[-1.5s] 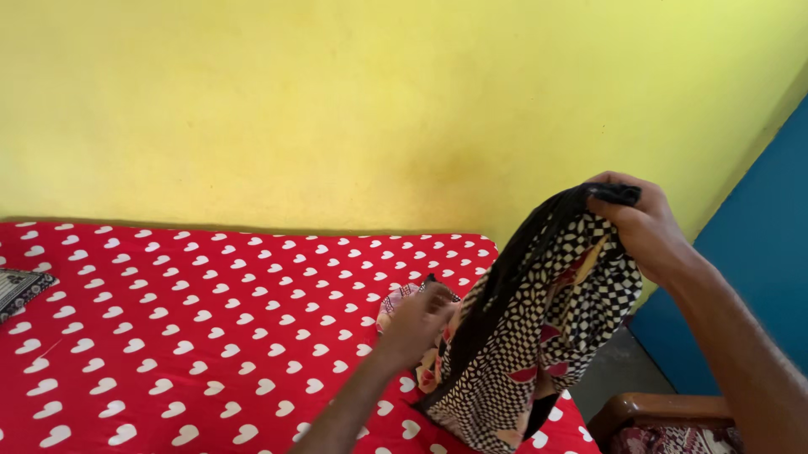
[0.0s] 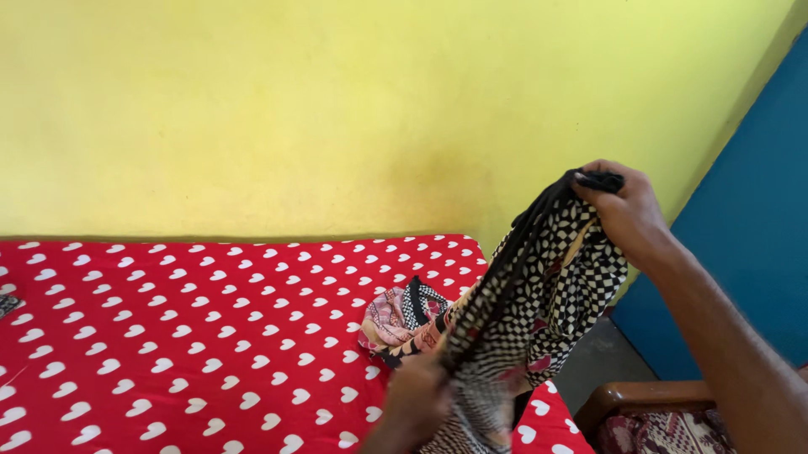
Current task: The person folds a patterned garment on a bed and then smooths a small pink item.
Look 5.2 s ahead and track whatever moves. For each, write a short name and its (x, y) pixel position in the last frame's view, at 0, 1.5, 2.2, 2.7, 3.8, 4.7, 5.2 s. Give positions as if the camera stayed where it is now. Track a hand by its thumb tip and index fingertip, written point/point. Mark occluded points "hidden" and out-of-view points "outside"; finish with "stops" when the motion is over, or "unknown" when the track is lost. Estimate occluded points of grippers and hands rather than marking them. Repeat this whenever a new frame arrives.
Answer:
black and pink floral patterned garment: (511, 322) (327, 303) (374, 372) (367, 377) (305, 314) (335, 380) (349, 395)
left hand: (446, 380)/(444, 371) (70, 176)/(76, 162) (299, 368)/(286, 367) (316, 397)/(315, 381) (88, 336)/(96, 325) outside (241, 451)/(232, 437)
right hand: (579, 188)/(575, 188) (539, 256)/(532, 245) (438, 379)/(442, 353) (434, 385)/(441, 381) (497, 371)/(491, 354) (546, 439)/(532, 416) outside/(282, 407)

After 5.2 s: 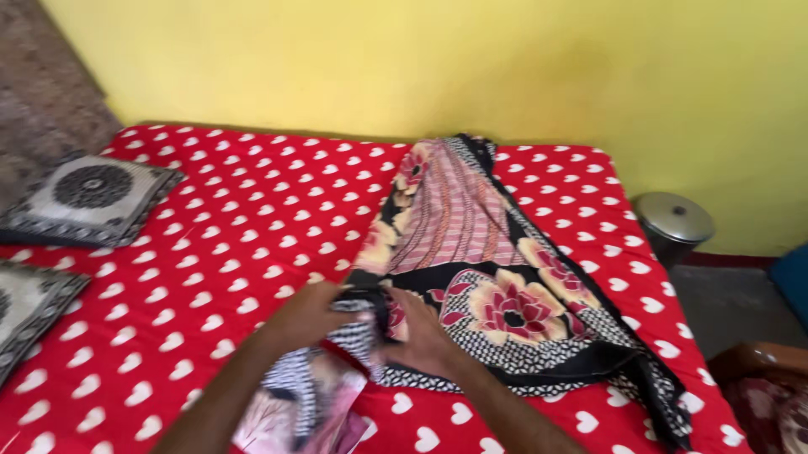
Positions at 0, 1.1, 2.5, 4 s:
black and pink floral patterned garment: (461, 296) (466, 272) (527, 267) (547, 238)
left hand: (360, 323)/(351, 310) (420, 230)/(434, 214) (556, 189)/(570, 191) (501, 91)/(512, 117)
right hand: (385, 355)/(394, 294) (465, 282)/(472, 193) (667, 141)/(647, 144) outside/(767, 157)

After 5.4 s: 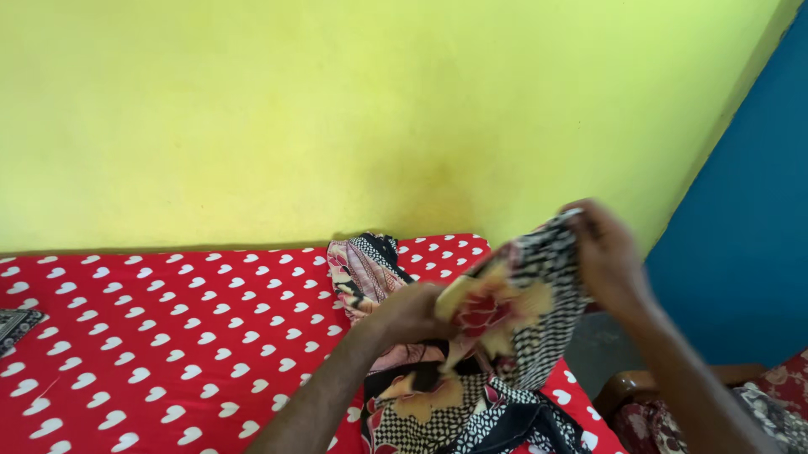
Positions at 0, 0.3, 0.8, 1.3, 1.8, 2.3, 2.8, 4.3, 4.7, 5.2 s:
black and pink floral patterned garment: (467, 347) (512, 333) (458, 361) (549, 326) (524, 328) (556, 357) (413, 275) (379, 398) (361, 410) (363, 407)
left hand: (458, 330)/(457, 307) (406, 297)/(415, 257) (523, 314)/(509, 307) (432, 290)/(432, 293) (572, 316)/(564, 293) (447, 403)/(446, 376) (249, 166)/(261, 176) outside/(313, 449) outside (263, 443)/(245, 444)
right hand: (575, 220)/(568, 219) (701, 196)/(685, 204) (535, 343)/(524, 325) (676, 236)/(669, 235) (644, 227)/(624, 225) (710, 197)/(683, 198) (568, 214)/(561, 219) (480, 330)/(483, 347) (453, 445)/(463, 448) (447, 393)/(448, 398)

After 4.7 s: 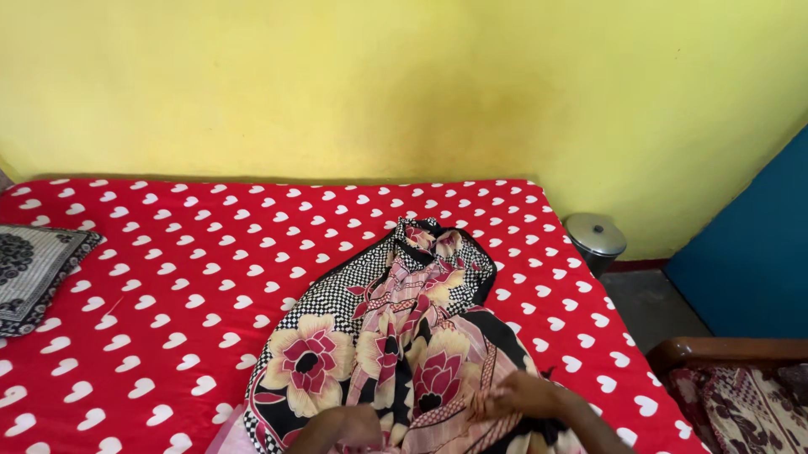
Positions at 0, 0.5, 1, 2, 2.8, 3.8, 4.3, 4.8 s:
black and pink floral patterned garment: (398, 353) (400, 350) (397, 334) (425, 290) (390, 312) (373, 319) (388, 338) (364, 345)
left hand: (366, 422)/(363, 421) (301, 374)/(283, 372) (326, 339)/(330, 346) (251, 284)/(225, 286) (404, 313)/(415, 323) (413, 320)/(415, 323) (354, 317)/(355, 317) (321, 290)/(317, 290)
right hand: (494, 401)/(503, 404) (489, 347)/(488, 351) (441, 339)/(445, 341) (544, 244)/(542, 249) (441, 289)/(435, 302) (413, 273)/(407, 292) (333, 393)/(327, 392) (389, 294)/(381, 283)

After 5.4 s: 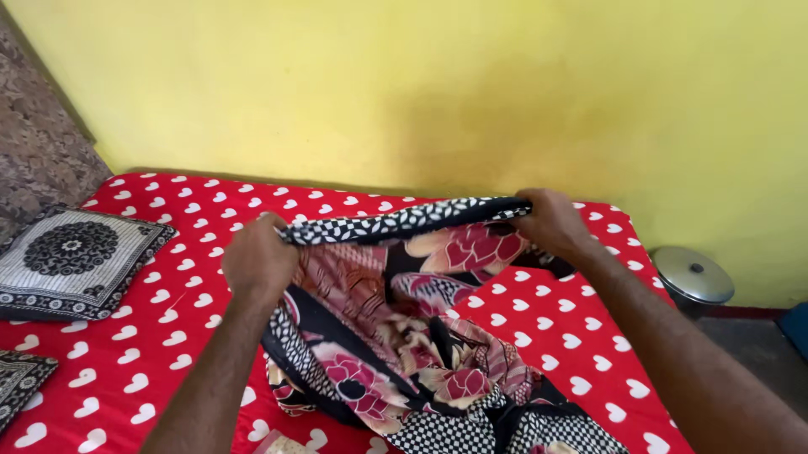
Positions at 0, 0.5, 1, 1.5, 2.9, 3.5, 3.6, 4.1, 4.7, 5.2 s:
black and pink floral patterned garment: (417, 340) (402, 368) (388, 368) (396, 304) (421, 346) (439, 299) (436, 239) (438, 246) (457, 243) (486, 235)
left hand: (292, 249)/(283, 233) (337, 256)/(349, 257) (235, 295)/(249, 292) (248, 252)/(260, 245) (450, 408)/(436, 381) (376, 254)/(385, 257) (374, 187)/(385, 188) (366, 191)/(369, 193) (359, 216)/(348, 207) (329, 179)/(325, 176)
right hand: (512, 216)/(512, 205) (398, 302)/(399, 270) (440, 444)/(430, 402) (459, 230)/(468, 202) (481, 402)/(487, 384) (473, 273)/(477, 271) (477, 209)/(482, 204) (486, 216)/(489, 197) (550, 212)/(558, 204) (621, 193)/(610, 183)

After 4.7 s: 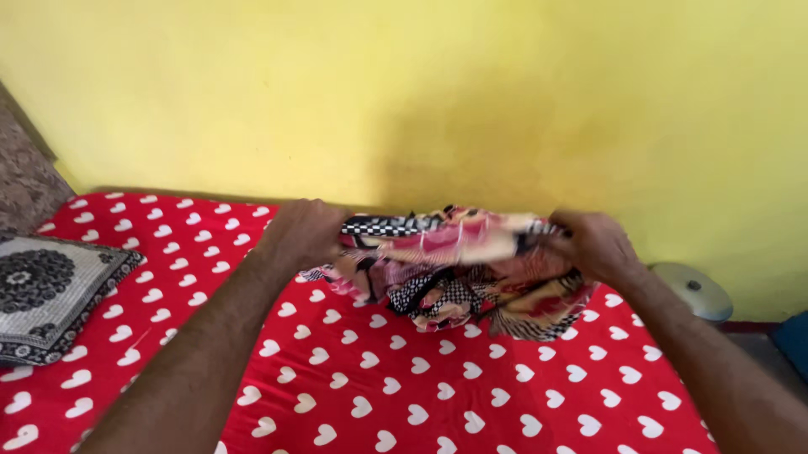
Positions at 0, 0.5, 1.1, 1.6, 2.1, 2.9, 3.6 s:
black and pink floral patterned garment: (454, 267) (488, 261) (468, 380) (501, 417) (556, 377) (524, 385) (524, 385)
left hand: (350, 240)/(338, 230) (317, 202)/(312, 198) (313, 356)/(336, 364) (496, 312)/(522, 336) (355, 438)/(328, 409) outside outside
right hand: (552, 234)/(560, 224) (633, 217)/(619, 206) outside (493, 410)/(471, 363) (656, 384)/(667, 356) outside/(334, 444) outside

